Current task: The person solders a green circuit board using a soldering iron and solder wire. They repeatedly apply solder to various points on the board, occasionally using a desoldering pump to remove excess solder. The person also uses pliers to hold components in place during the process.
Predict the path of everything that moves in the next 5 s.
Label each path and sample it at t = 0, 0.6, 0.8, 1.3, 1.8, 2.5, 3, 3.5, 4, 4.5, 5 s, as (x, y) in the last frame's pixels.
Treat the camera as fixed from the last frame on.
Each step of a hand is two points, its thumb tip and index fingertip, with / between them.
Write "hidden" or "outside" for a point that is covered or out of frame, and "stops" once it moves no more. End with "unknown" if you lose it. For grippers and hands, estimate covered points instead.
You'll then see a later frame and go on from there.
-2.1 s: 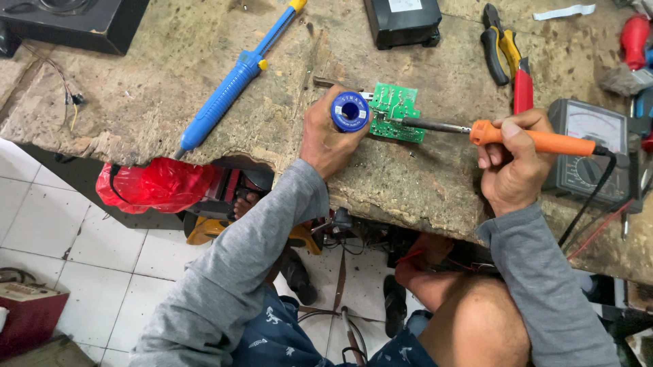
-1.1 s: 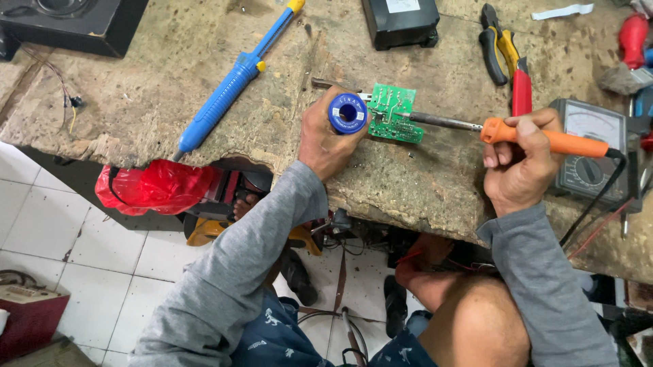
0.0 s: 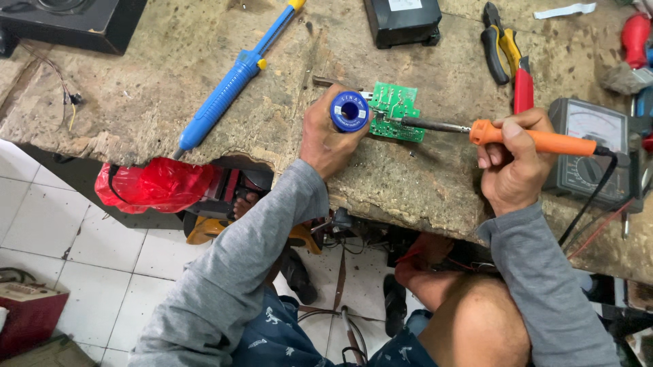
orange soldering iron: (490, 133) (513, 129) (516, 132) (503, 133) (499, 134) (513, 131) (500, 131) (492, 133) (489, 135) (525, 112) (473, 102)
blue solder wire spool: (349, 111) (350, 112) (354, 114) (362, 117) (361, 117) (350, 110) (348, 110) (351, 112) (354, 113) (336, 103) (309, 84)
left hand: (374, 113)/(359, 107) (374, 114)/(360, 107) (377, 115)/(365, 107) (384, 117)/(372, 109) (383, 117)/(372, 109) (376, 111)/(362, 101) (374, 111)/(361, 104) (377, 112)/(362, 105) (377, 112)/(364, 105) (365, 102)/(350, 97) (326, 88)/(303, 69)
right hand: (508, 126)/(510, 131) (543, 121)/(533, 130) (546, 121)/(535, 134) (526, 123)/(522, 131) (522, 125)/(517, 132) (540, 124)/(532, 133) (524, 126)/(517, 130) (514, 128)/(510, 132) (510, 128)/(507, 132) (569, 116)/(543, 113) (433, 145)/(457, 109)

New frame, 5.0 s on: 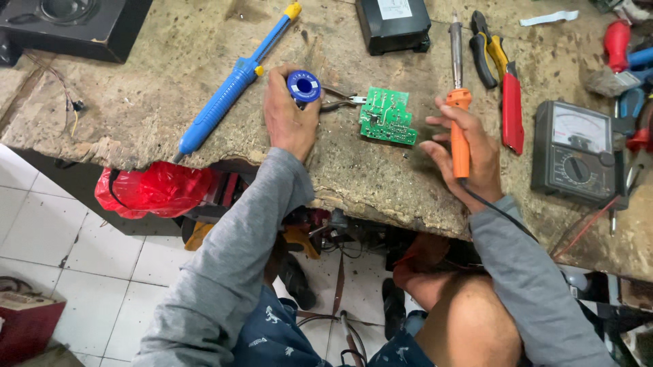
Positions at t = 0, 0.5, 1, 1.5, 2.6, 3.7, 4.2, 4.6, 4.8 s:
orange soldering iron: (459, 104) (442, 98) (455, 95) (468, 90) (466, 90) (531, 123) (500, 138) (493, 137) (489, 138)
left hand: (320, 92)/(297, 75) (365, 117)/(353, 89) (370, 131)/(374, 107) (377, 134)/(374, 104) (382, 131)/(374, 104) (373, 126)/(367, 113) stops
right hand: (423, 145)/(444, 110) (409, 135)/(422, 101) (423, 129)/(438, 98) (427, 125)/(453, 93) (423, 126)/(451, 95) (569, 129)/(549, 121) (527, 134)/(515, 139) (517, 133)/(505, 137) (513, 133)/(502, 136)

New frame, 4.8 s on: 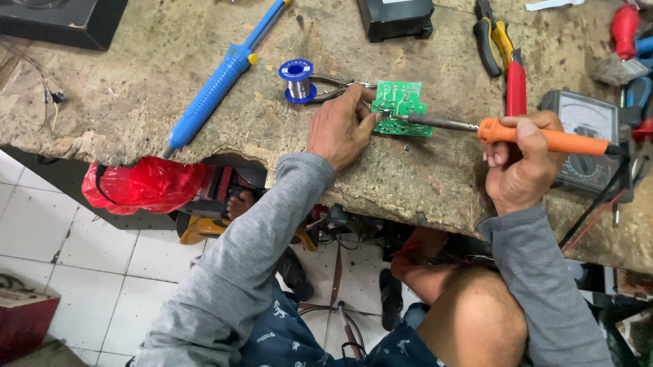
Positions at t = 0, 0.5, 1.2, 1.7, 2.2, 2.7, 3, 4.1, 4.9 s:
orange soldering iron: (497, 131) (498, 130) (524, 119) (549, 117) (554, 111) (651, 104) (604, 152) (488, 133) (480, 135)
blue desoldering pump: (229, 73) (229, 73) (229, 73) (229, 73) (227, 73) (347, 129) (400, 219) (293, 59) (324, 60)
left hand: (377, 117)/(371, 104) (376, 118)/(372, 103) (377, 117)/(372, 103) (363, 117)/(360, 103) (253, 76)/(232, 60) (321, 140)/(329, 120) (379, 209)/(391, 191) (314, 96)/(296, 26) (350, 87)/(321, 25)
right hand: (523, 126)/(510, 129) (523, 126)/(511, 129) (565, 119)/(542, 121) (580, 116)/(563, 117) (586, 115)/(571, 113) outside/(634, 108) outside/(618, 167) (515, 128)/(510, 132) (503, 130)/(502, 131)

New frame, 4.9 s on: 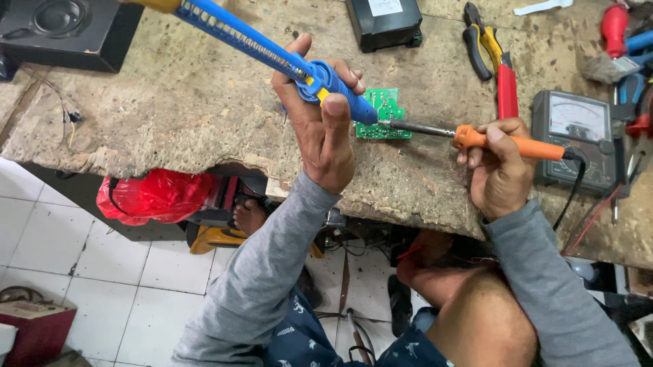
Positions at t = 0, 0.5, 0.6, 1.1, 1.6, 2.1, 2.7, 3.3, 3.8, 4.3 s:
orange soldering iron: (471, 138) (470, 137) (470, 138) (505, 130) (528, 125) (538, 124) (486, 134) (477, 144) (470, 143) (467, 143)
blue solder wire spool: (287, 100) (287, 100) (287, 100) (287, 100) (287, 100) (281, 89) (335, 138) (354, 137) stops
blue desoldering pump: (306, 75) (311, 74) (312, 74) (212, 61) (209, 102) (214, 97) stops
left hand: (332, 98)/(307, 43) (336, 97)/(311, 44) (338, 97)/(314, 44) (228, 76)/(209, 28) (247, 90)/(213, 62) (304, 89)/(275, 76) (355, 133)/(333, 130) (360, 134)/(348, 128) stops
right hand: (493, 132)/(492, 133) (491, 132)/(490, 134) (491, 133)/(491, 134) (539, 126)/(518, 126) (566, 125)/(544, 126) (571, 125)/(557, 127) (501, 142)/(501, 127) (498, 140)/(489, 141) (491, 140)/(485, 140) (487, 140)/(484, 140)

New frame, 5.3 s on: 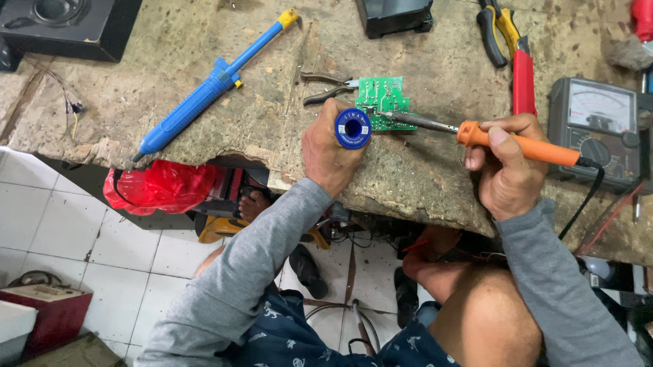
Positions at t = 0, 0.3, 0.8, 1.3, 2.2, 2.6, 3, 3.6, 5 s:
orange soldering iron: (474, 135) (491, 130) (479, 133) (498, 98) (435, 77) (437, 76) (443, 72) (455, 66) (460, 65)
blue solder wire spool: (353, 128) (352, 127) (353, 127) (284, 87) (275, 93) stops
left hand: (364, 130)/(351, 119) (367, 127)/(351, 117) (365, 129)/(351, 118) (299, 87)/(273, 61) (368, 120)/(356, 78) (369, 122)/(361, 90) (371, 119)/(361, 86) (371, 116)/(360, 83) (368, 125)/(362, 88)
right hand: (494, 133)/(493, 133) (513, 130)/(508, 128) (501, 131)/(497, 130) (466, 128)/(486, 102) (405, 118)/(416, 83) (406, 117)/(419, 80) (408, 113)/(425, 77) (415, 115)/(439, 73) (420, 109)/(446, 67)

